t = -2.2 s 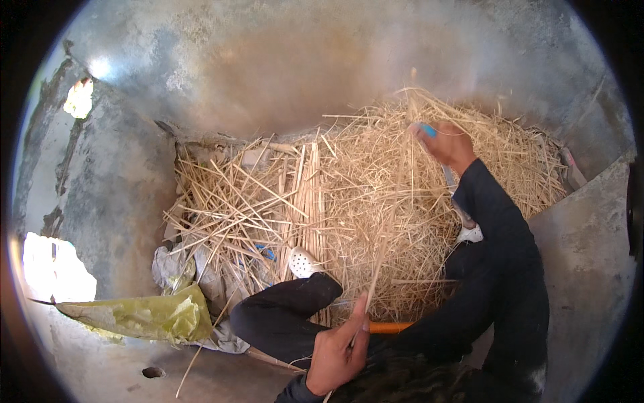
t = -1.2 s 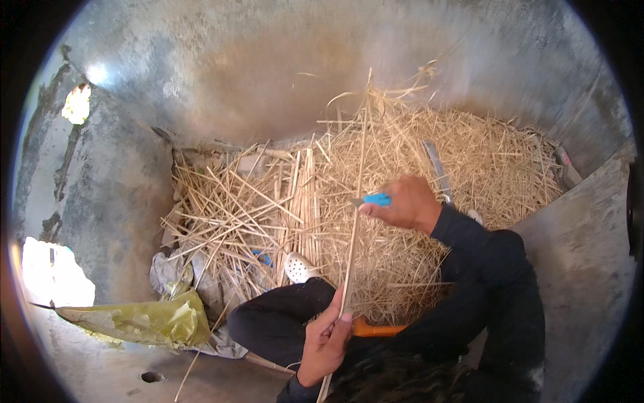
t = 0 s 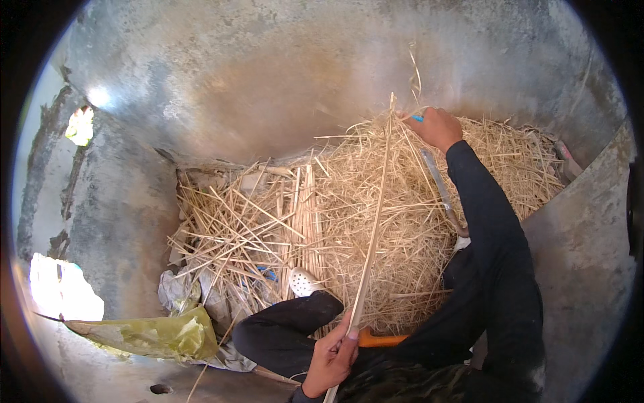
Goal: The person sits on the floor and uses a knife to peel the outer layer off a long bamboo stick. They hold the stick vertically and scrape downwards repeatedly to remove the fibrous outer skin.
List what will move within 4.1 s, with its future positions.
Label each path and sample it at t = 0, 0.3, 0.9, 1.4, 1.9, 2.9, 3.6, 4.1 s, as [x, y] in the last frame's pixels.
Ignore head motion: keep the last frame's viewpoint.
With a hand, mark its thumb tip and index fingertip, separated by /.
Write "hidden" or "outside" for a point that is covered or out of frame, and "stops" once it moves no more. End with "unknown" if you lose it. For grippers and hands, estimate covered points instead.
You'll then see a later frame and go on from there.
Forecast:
long pale bamboo strip: [370, 257] [360, 255] [360, 257] [358, 253] [352, 255] [353, 243] [377, 244] [367, 246]
blue utility knife: [417, 118] [458, 96] [385, 222] [389, 201] [380, 203] [389, 207] [408, 166] [424, 145]
left hand: [357, 333]/[355, 311] [349, 321]/[358, 305] [354, 297]/[362, 308] [349, 304]/[358, 318] [347, 311]/[356, 320] [350, 291]/[355, 303] [374, 300]/[374, 308] [362, 309]/[365, 318]
right hand: [401, 117]/[429, 129] [452, 89]/[453, 113] [371, 244]/[402, 233] [376, 210]/[406, 203] [366, 219]/[395, 207] [375, 216]/[406, 214] [400, 170]/[409, 164] [407, 140]/[426, 158]

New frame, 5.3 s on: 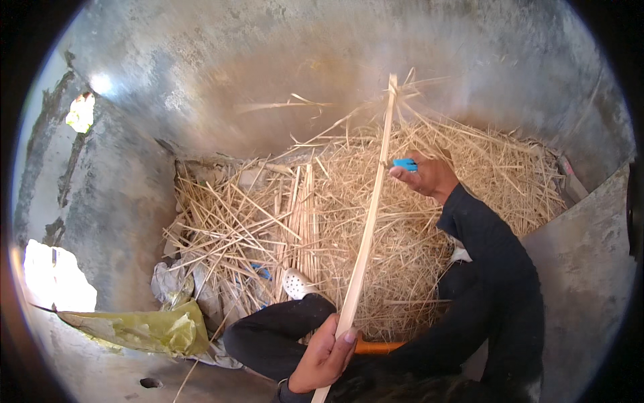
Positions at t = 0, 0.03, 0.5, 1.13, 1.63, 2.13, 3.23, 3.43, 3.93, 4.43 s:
long pale bamboo strip: [364, 250] [363, 252] [376, 249] [346, 252] [357, 257] [378, 265] [355, 254] [358, 254] [363, 259] [383, 270]
blue utility knife: [404, 164] [401, 167] [428, 134] [379, 208] [387, 199] [423, 148] [380, 238] [385, 222] [390, 207] [432, 140]
left hand: [353, 333]/[357, 335] [353, 332]/[356, 334] [362, 328]/[363, 333] [346, 317]/[343, 325] [349, 329]/[349, 333] [362, 346]/[363, 346] [348, 272]/[360, 281] [352, 279]/[364, 288] [356, 291]/[365, 300] [371, 307]/[378, 315]
right hand: [387, 185]/[407, 181] [388, 179]/[408, 175] [416, 134]/[426, 155] [367, 218]/[399, 209] [370, 216]/[397, 208] [404, 149]/[430, 161] [371, 245]/[399, 234] [373, 236]/[399, 227] [372, 231]/[396, 220] [412, 145]/[434, 160]

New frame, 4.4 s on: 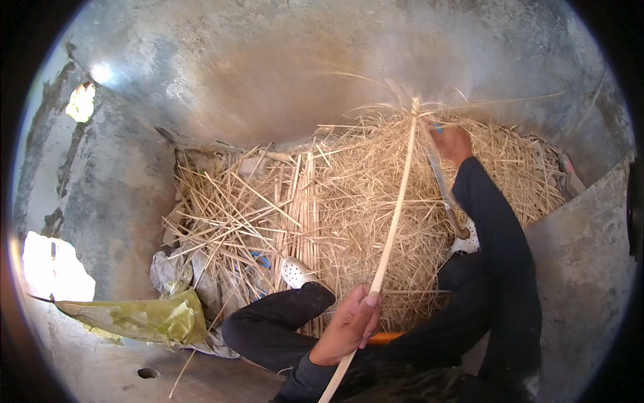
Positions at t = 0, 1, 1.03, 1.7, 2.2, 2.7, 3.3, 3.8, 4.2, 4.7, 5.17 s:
long pale bamboo strip: [386, 254] [353, 238] [352, 239] [379, 253] [337, 245] [353, 248] [351, 248] [358, 251] [373, 259] [337, 250] [340, 248]
blue utility knife: [437, 129] [381, 195] [379, 195] [406, 133] [385, 195] [385, 181] [394, 168] [403, 160] [420, 125] [391, 175] [358, 228]
left hand: [374, 291]/[381, 300] [352, 272]/[347, 250] [351, 272]/[346, 251] [370, 300]/[364, 274] [333, 281]/[335, 257] [348, 292]/[341, 265] [342, 302]/[339, 266] [348, 311]/[344, 275] [356, 322]/[356, 292] [336, 299]/[334, 271] [339, 300]/[331, 272]
right hand: [417, 133]/[438, 148] [365, 216]/[397, 202] [364, 214]/[396, 200] [388, 133]/[420, 151] [369, 200]/[406, 206] [364, 213]/[399, 210] [373, 187]/[396, 193] [386, 168]/[410, 170] [408, 129]/[432, 143] [375, 182]/[406, 192] [346, 246]/[384, 232]

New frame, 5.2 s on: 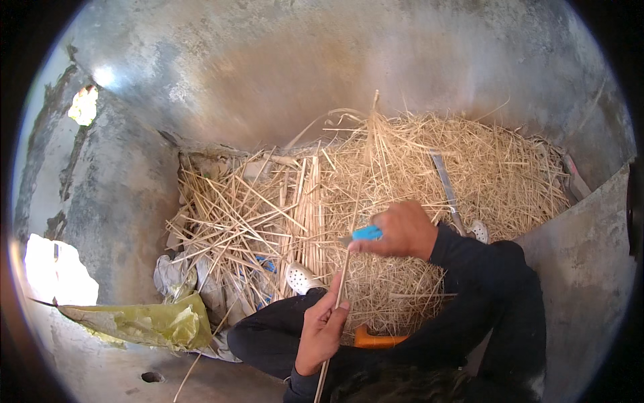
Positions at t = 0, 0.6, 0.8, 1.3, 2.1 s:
long pale bamboo strip: [348, 254] [365, 252] [370, 253] [342, 251] [362, 255]
blue utility knife: [366, 234] [393, 150] [415, 133] [367, 221] [384, 178]
left hand: [347, 306]/[339, 278] [364, 320]/[356, 287] [359, 318]/[354, 287] [337, 305]/[342, 274] [355, 317]/[354, 289]
right hand: [354, 252]/[392, 237] [384, 152]/[413, 158] [400, 133]/[427, 147] [357, 233]/[398, 225] [369, 188]/[400, 187]

